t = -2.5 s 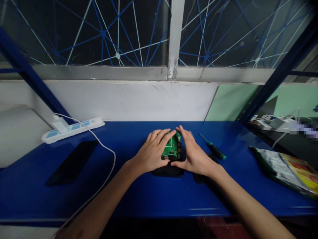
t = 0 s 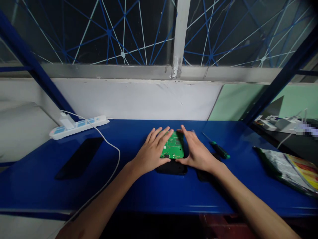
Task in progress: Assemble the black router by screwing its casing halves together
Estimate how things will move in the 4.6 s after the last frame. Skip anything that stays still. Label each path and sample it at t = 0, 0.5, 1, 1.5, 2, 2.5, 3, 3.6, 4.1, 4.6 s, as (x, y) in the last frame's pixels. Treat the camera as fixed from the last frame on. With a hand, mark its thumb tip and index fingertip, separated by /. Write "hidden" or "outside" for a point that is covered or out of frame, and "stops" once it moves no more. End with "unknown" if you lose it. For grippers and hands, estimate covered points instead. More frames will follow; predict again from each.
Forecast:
green circuit board: (172, 145) (175, 145) (174, 142) (171, 146) (171, 146) (169, 146) (169, 152) (169, 157) stops
left hand: (168, 159)/(174, 131) (175, 159)/(176, 127) (176, 158)/(163, 121) (168, 160)/(166, 127) (167, 159)/(167, 130) (165, 159)/(165, 131) (166, 166)/(168, 136) (166, 177)/(165, 139) (167, 176)/(166, 142) (166, 177)/(166, 144)
right hand: (177, 159)/(182, 125) (175, 165)/(187, 123) (175, 162)/(184, 124) (176, 162)/(182, 125) (176, 161)/(181, 125) (185, 156)/(181, 127) (186, 159)/(180, 128) (186, 163)/(177, 135) (186, 164)/(177, 138) (186, 164)/(178, 140)

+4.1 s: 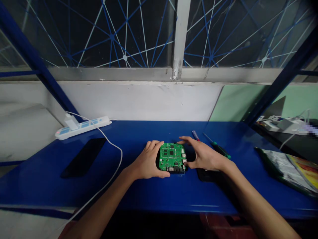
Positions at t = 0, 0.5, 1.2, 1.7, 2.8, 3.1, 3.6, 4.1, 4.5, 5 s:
green circuit board: (172, 157) (171, 157) (173, 157) (173, 157) (172, 162) (170, 167) stops
black router cover with white label: (209, 172) (209, 172) (209, 172) (209, 172) (209, 172) (209, 172) (209, 172) (209, 172) (221, 165) (183, 153)
left hand: (168, 176)/(167, 143) (167, 176)/(167, 145) (169, 177)/(166, 143) (169, 179)/(165, 142) (169, 182)/(165, 159) (168, 181)/(164, 160) (173, 185)/(168, 152) (214, 193)/(203, 149) (214, 194)/(203, 151) (173, 172)/(173, 134)
right hand: (187, 164)/(178, 139) (187, 164)/(179, 140) (185, 165)/(178, 142) (185, 164)/(180, 142) (190, 139)/(189, 132) (195, 137)/(196, 134) (196, 135)/(198, 132) (197, 133)/(198, 130) (199, 129)/(199, 126) (190, 141)/(188, 133)

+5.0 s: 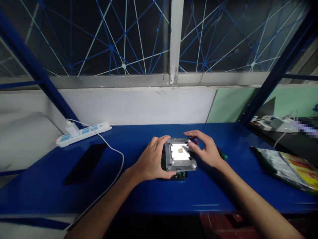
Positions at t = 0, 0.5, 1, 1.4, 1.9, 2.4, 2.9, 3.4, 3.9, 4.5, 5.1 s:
black router cover with white label: (180, 153) (168, 149) (172, 146) (171, 148) (174, 153) (170, 149) (170, 149) (169, 150) (169, 151) (170, 153) (172, 162)
left hand: (173, 173)/(172, 136) (162, 164)/(162, 132) (165, 162)/(165, 131) (165, 164)/(164, 133) (174, 168)/(181, 137) (174, 166)/(172, 129) (172, 174)/(165, 132) (165, 166)/(164, 135) (163, 167)/(165, 138) (163, 172)/(163, 139) (165, 182)/(164, 149)
right hand: (188, 143)/(186, 136) (177, 168)/(176, 133) (180, 162)/(183, 128) (179, 165)/(181, 130) (176, 170)/(179, 135) (174, 172)/(187, 128) (175, 172)/(183, 130) (177, 168)/(181, 129) (180, 166)/(180, 130) (181, 172)/(180, 130) (184, 181)/(175, 141)

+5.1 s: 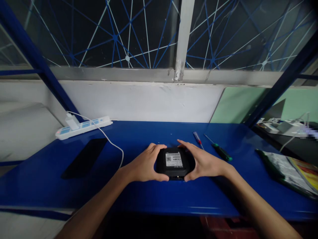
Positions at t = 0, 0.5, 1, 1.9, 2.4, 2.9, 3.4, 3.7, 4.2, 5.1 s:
screwdriver with red and clear handle: (199, 140) (199, 140) (199, 140) (185, 123) (172, 126) (180, 134) (185, 140) (185, 140) (184, 142) (188, 138)
left hand: (166, 181)/(167, 148) (167, 185)/(167, 149) (167, 185)/(166, 150) (170, 185)/(168, 157) (171, 186)/(167, 157) (171, 185)/(167, 157) (169, 181)/(167, 155) (169, 180)/(167, 155) (169, 180)/(167, 155) (169, 182)/(164, 151)
right hand: (187, 181)/(178, 140) (187, 187)/(176, 144) (187, 185)/(175, 145) (186, 122)/(187, 113) (178, 125)/(182, 119) (191, 126)/(194, 117) (194, 130)/(195, 124) stops

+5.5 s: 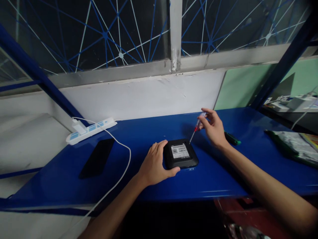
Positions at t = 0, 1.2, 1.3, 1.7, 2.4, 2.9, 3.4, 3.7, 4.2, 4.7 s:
screwdriver with red and clear handle: (197, 128) (190, 139) (190, 139) (184, 127) (176, 132) (178, 129) (180, 136) (180, 141) stops
left hand: (176, 169)/(169, 142) (176, 169)/(169, 143) (177, 169)/(169, 143) (178, 171)/(170, 144) (180, 172)/(170, 145) (179, 172)/(170, 145) (179, 172)/(169, 145) (179, 172)/(169, 145) (179, 172)/(170, 145) (180, 176)/(174, 160)
right hand: (199, 117)/(201, 110) (188, 129)/(185, 122) (189, 127)/(187, 120) (190, 124)/(195, 120) (180, 130)/(185, 128) (186, 125)/(190, 123) (186, 127)/(184, 122) (185, 129)/(183, 124) (183, 132)/(181, 126) (183, 132)/(181, 126)

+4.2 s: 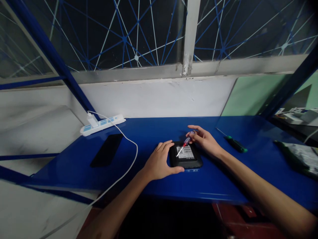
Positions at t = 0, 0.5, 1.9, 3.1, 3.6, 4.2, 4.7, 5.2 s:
screwdriver with red and clear handle: (186, 143) (187, 142) (197, 131) stops
left hand: (183, 171)/(176, 145) (184, 175)/(179, 159) (183, 172)/(176, 145) stops
right hand: (190, 133)/(188, 128) (190, 133)/(188, 127) (200, 125)/(201, 114) (199, 125)/(202, 116) (204, 124)/(203, 113) (203, 124)/(202, 116) (199, 125)/(201, 117) (205, 124)/(202, 113)

